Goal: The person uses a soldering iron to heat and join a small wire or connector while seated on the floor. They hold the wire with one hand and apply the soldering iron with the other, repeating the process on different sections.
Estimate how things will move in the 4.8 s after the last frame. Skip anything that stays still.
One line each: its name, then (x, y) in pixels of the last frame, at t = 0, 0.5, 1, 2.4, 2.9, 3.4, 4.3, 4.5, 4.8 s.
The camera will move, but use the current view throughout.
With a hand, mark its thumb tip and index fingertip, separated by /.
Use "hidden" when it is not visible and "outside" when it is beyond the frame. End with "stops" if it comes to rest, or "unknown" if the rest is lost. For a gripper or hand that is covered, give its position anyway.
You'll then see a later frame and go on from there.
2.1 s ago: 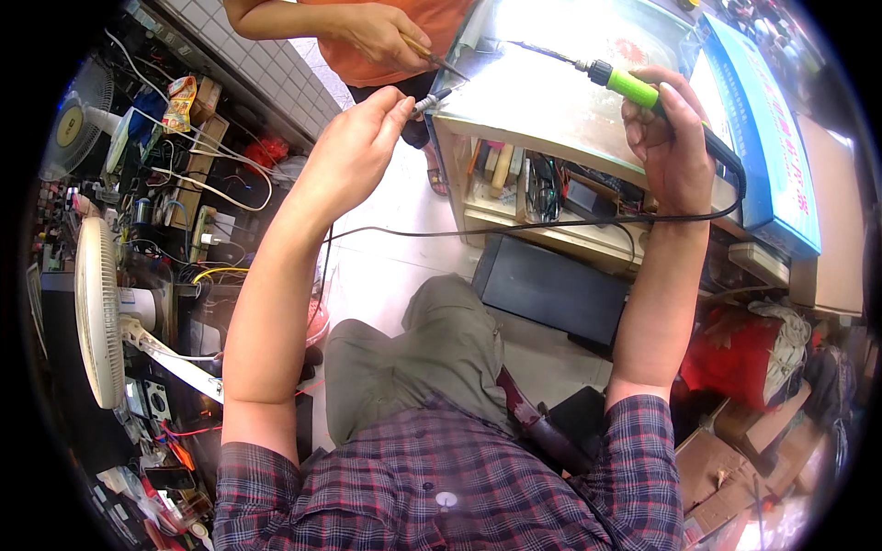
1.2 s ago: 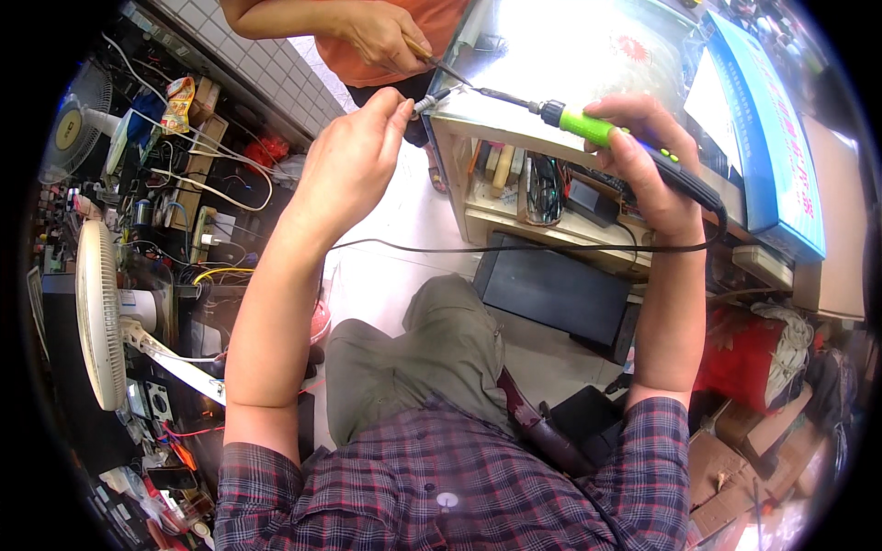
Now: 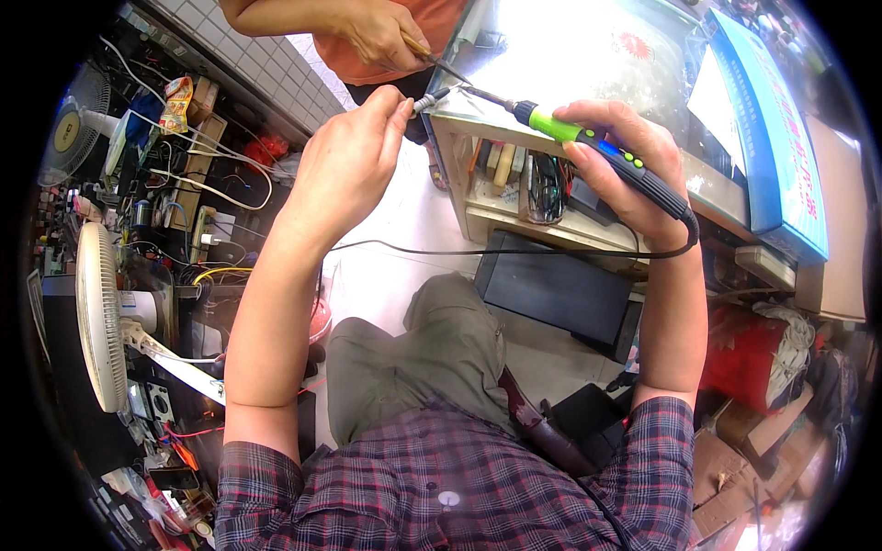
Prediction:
green and black soldering iron: (565, 131) (563, 127) (564, 125) (563, 126) (567, 122) (568, 121) (581, 119) (580, 121) (574, 122)
right hand: (569, 150)/(562, 114) (565, 147)/(560, 110) (564, 145)/(560, 107) (565, 146)/(561, 109) (567, 143)/(563, 106) (570, 141)/(565, 104) (585, 135)/(580, 102) (585, 134)/(579, 103) (576, 139)/(572, 106)

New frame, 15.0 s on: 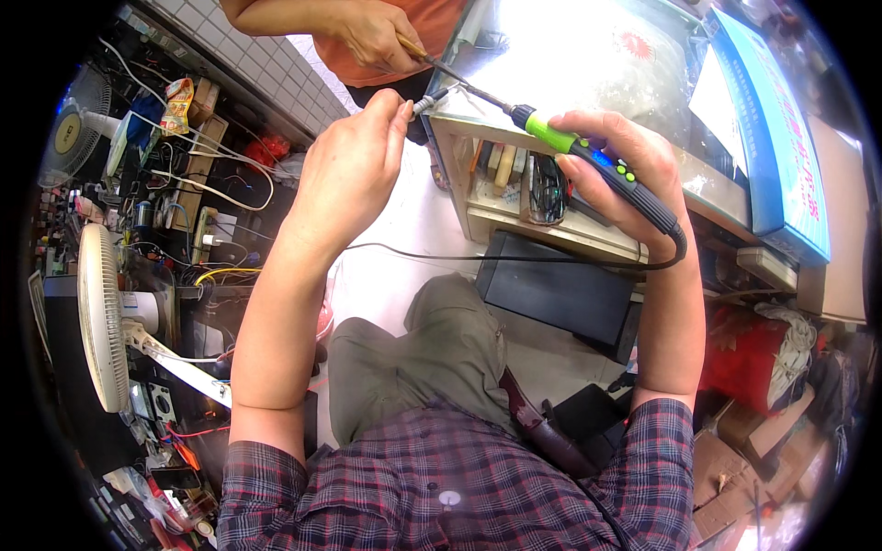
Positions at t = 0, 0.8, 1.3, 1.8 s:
green and black soldering iron: (558, 139) (559, 143) (576, 144) (571, 146)

